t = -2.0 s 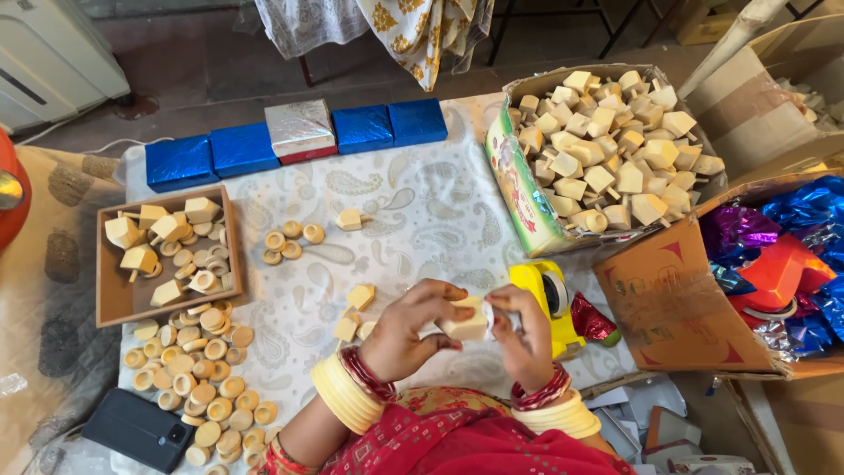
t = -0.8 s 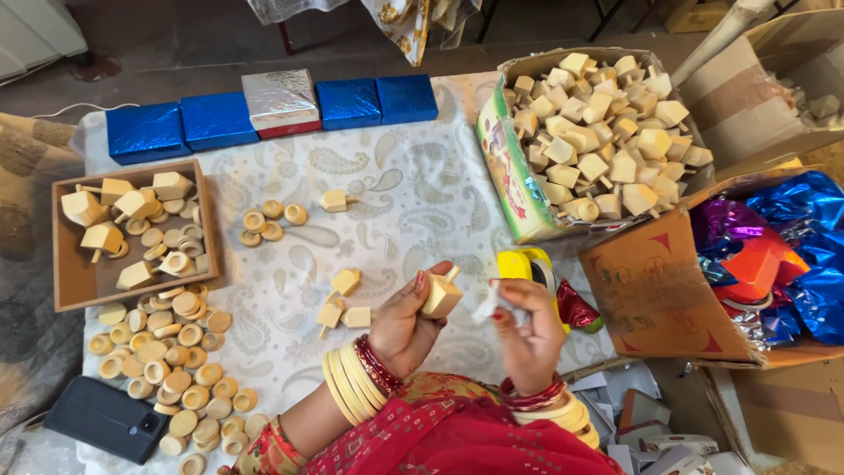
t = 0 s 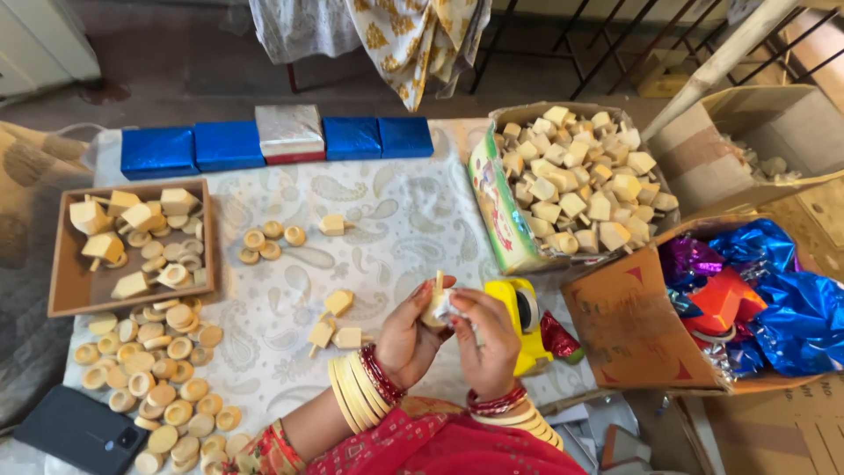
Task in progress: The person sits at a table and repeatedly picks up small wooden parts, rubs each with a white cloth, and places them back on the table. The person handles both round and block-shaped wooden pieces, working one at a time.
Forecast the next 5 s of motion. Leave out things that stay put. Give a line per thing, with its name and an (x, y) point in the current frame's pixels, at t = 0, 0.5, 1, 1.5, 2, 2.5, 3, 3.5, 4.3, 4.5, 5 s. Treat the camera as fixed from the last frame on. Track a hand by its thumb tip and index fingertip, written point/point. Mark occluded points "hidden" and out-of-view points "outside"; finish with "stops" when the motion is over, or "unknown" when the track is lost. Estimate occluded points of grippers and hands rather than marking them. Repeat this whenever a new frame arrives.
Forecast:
small white cloth: (446, 307) (463, 327) (459, 334) (452, 332) (445, 330) (438, 328) (440, 315) (453, 307) (421, 329) (441, 337) (448, 357)
wooden block spinning top: (437, 307) (444, 307) (443, 303) (421, 295) (426, 311) (428, 306) (418, 320) (423, 307) (405, 305) (383, 292) (340, 229)
left hand: (424, 293)/(448, 284) (418, 273)/(454, 273) (435, 271)/(462, 272) (448, 284)/(453, 270) (430, 281)/(451, 274) (430, 283)/(455, 287) (408, 278)/(459, 282) (438, 290)/(453, 285) (396, 272)/(419, 276) (381, 273)/(386, 277) (356, 239)/(335, 223)
right hand: (456, 313)/(459, 297) (478, 334)/(475, 324) (456, 347)/(453, 339) (455, 345)/(443, 333) (445, 335)/(436, 323) (450, 334)/(448, 324) (445, 326)/(442, 314) (467, 313)/(467, 300) (436, 340)/(422, 333) (446, 343)/(440, 332) (451, 355)/(448, 347)

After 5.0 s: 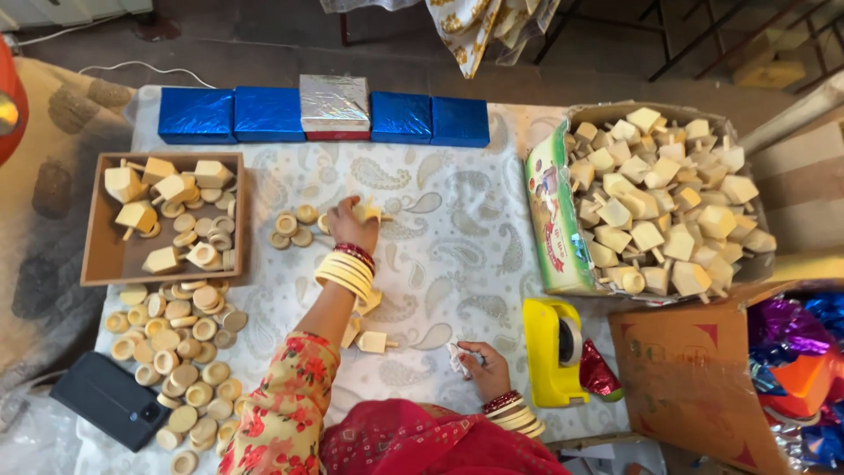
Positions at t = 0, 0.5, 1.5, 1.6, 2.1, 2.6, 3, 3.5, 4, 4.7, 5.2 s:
small white cloth: (458, 356) (451, 360) (451, 353) (451, 351) (471, 340) (509, 391) (504, 423) (460, 426) (443, 413) (439, 428) (433, 431)
wooden block spinning top: (356, 214) (367, 200) (364, 214) stops
wooden block spinning top: (371, 300) (371, 300) (369, 294) (368, 293) (461, 361) (508, 426) (496, 427) (476, 403) (464, 384) (460, 391) (458, 395)
left hand: (374, 219)/(354, 199) (366, 216)/(357, 191) (380, 312)/(367, 286) (372, 304)/(367, 281) (443, 300)/(471, 307) (476, 359)/(501, 343) (470, 348)/(494, 347) (462, 356)/(470, 333) (436, 329)/(459, 325) (435, 328)/(464, 332) (430, 338)/(458, 331)
right hand: (461, 355)/(459, 345) (455, 360)/(453, 351) (457, 352)/(455, 341) (455, 350)/(453, 339) (483, 354)/(482, 337) (523, 403)/(529, 391) (521, 432)/(521, 422) (479, 436)/(473, 433) (459, 424)/(452, 422) (467, 450)/(450, 440) (455, 445)/(444, 443)

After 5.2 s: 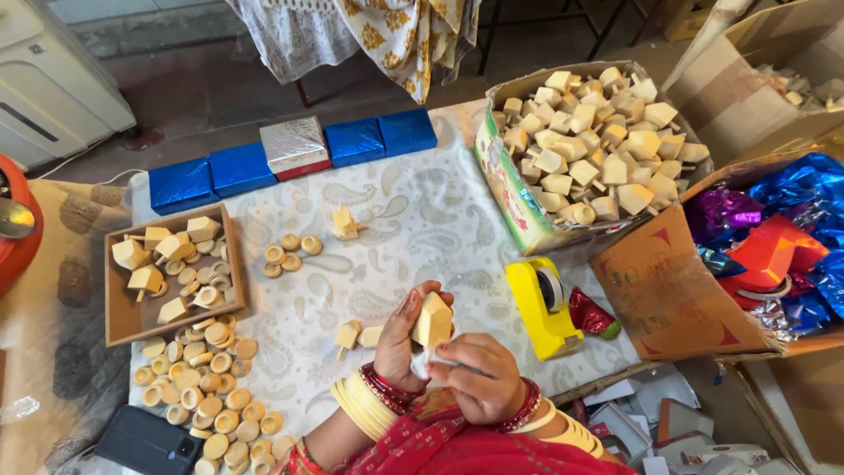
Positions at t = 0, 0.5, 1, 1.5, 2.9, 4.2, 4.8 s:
small white cloth: (423, 363) (440, 327) (447, 341) (484, 335) (444, 311) (437, 321) (433, 323)
wooden block spinning top: (431, 321) (437, 310) (440, 310) (458, 322) (439, 318) (419, 294) (423, 288)
left hand: (410, 295)/(435, 286) (414, 297)/(436, 284) (425, 303)/(432, 289) (463, 349)/(441, 290) (447, 336)/(442, 294) (412, 301)/(422, 263) (411, 292)/(430, 269)
right hand: (447, 373)/(432, 368) (459, 342)/(444, 333) (453, 345)/(450, 343) (489, 317)/(479, 300) (457, 322)/(449, 306) (447, 330)/(441, 321) (450, 332)/(442, 325)

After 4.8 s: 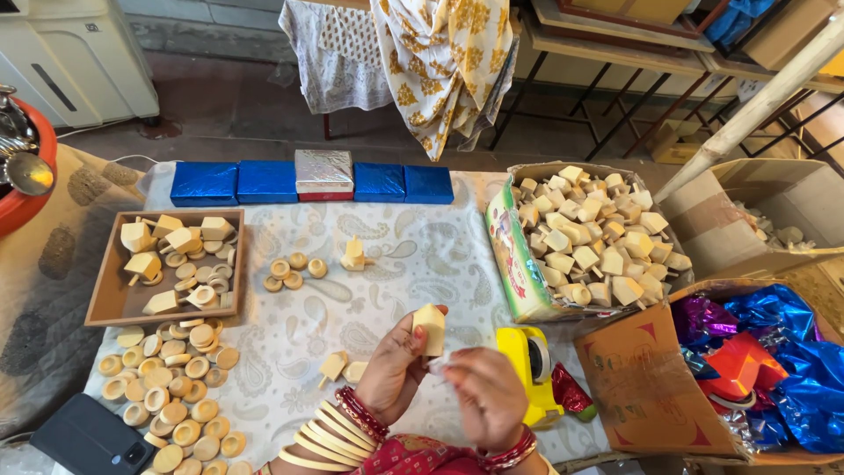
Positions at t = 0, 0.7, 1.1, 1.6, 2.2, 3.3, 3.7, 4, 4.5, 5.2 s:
small white cloth: (439, 364) (464, 347) (432, 363) (441, 342) (435, 382) (434, 386) (434, 385) (435, 386) (426, 346) (452, 374)
wooden block spinning top: (429, 329) (436, 343) (424, 337) (431, 334) (348, 276) (364, 248) (354, 251) stops
wooden block spinning top: (332, 365) (332, 365) (332, 365) (332, 365) (332, 365) (332, 365) (332, 365) (335, 374) (422, 369) (451, 396)
left hand: (420, 330)/(439, 311) (419, 327)/(443, 322) (416, 323)/(434, 322) (412, 311)/(440, 317) (350, 286)/(335, 269) (350, 268)/(357, 237) (357, 359)/(356, 333) (336, 392)/(341, 357) (429, 381)/(419, 315) (439, 396)/(438, 325)
right hand: (453, 377)/(449, 368) (481, 361)/(474, 345) (451, 376)/(439, 368) (450, 357)/(445, 346) (444, 388)/(434, 380) (443, 391)/(434, 383) (442, 390)/(434, 382) (441, 390)/(433, 382) (442, 351)/(439, 337) (468, 383)/(467, 367)

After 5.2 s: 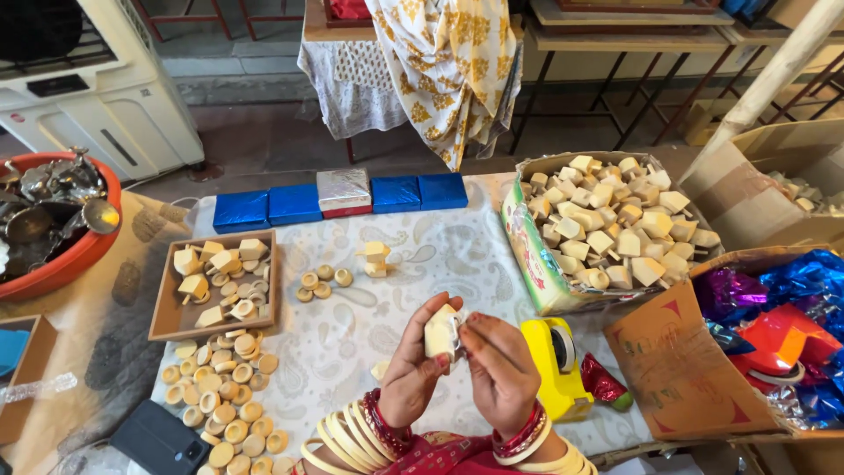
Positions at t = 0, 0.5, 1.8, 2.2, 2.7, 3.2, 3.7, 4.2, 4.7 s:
small white cloth: (456, 335) (430, 323) (427, 304) (424, 346) (402, 361) (423, 325) (422, 337) (446, 322) (442, 327)
wooden block spinning top: (440, 334) (417, 342) (421, 323) (408, 313) (401, 315) (408, 317) (410, 305) (416, 299) (418, 303)
left hand: (449, 360)/(446, 298) (435, 355)/(426, 295) (412, 311)/(427, 297) (389, 306)/(420, 296) (390, 316)/(410, 301) (389, 309)/(418, 294) (388, 309)/(413, 294) (386, 322)/(403, 296) (413, 334)/(410, 298)
right hand: (472, 343)/(469, 327) (447, 337)/(439, 319) (447, 325)/(444, 309) (432, 367)/(422, 359) (425, 366)/(419, 359) (423, 355)/(424, 335) (416, 358)/(414, 344) (446, 337)/(453, 329) (446, 344)/(448, 337)

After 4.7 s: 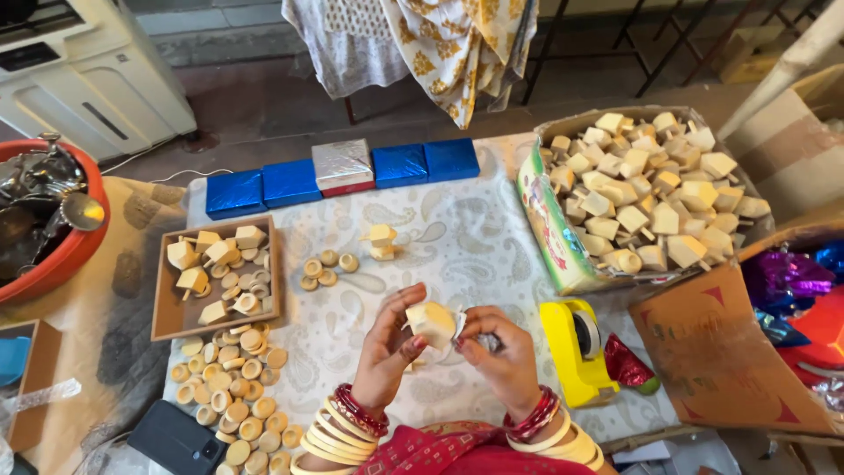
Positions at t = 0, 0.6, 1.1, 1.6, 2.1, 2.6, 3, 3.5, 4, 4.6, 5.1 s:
small white cloth: (459, 327) (458, 324) (458, 362) (443, 330) (445, 349) (432, 333) (431, 310) (445, 321) (464, 331) (470, 352) (469, 353)
wooden block spinning top: (431, 323) (432, 318) (428, 327) (431, 335) (424, 328) (418, 326) (422, 327) (428, 318) (398, 292) (359, 235) (363, 233)
left hand: (428, 340)/(423, 299) (424, 335)/(424, 297) (428, 344)/(425, 298) (445, 358)/(434, 298) (430, 348)/(423, 303) (418, 339)/(426, 305) (402, 325)/(423, 300) (420, 329)/(429, 303) (402, 301)/(393, 278) (367, 239)/(356, 222) (372, 237)/(359, 220)
right hand: (464, 346)/(465, 338) (464, 341)/(464, 332) (453, 344)/(451, 337) (461, 345)/(453, 328) (456, 359)/(451, 346) (436, 359)/(432, 335) (434, 344)/(431, 313) (444, 337)/(439, 319) (464, 339)/(455, 322) (470, 354)/(467, 341) (468, 358)/(466, 343)

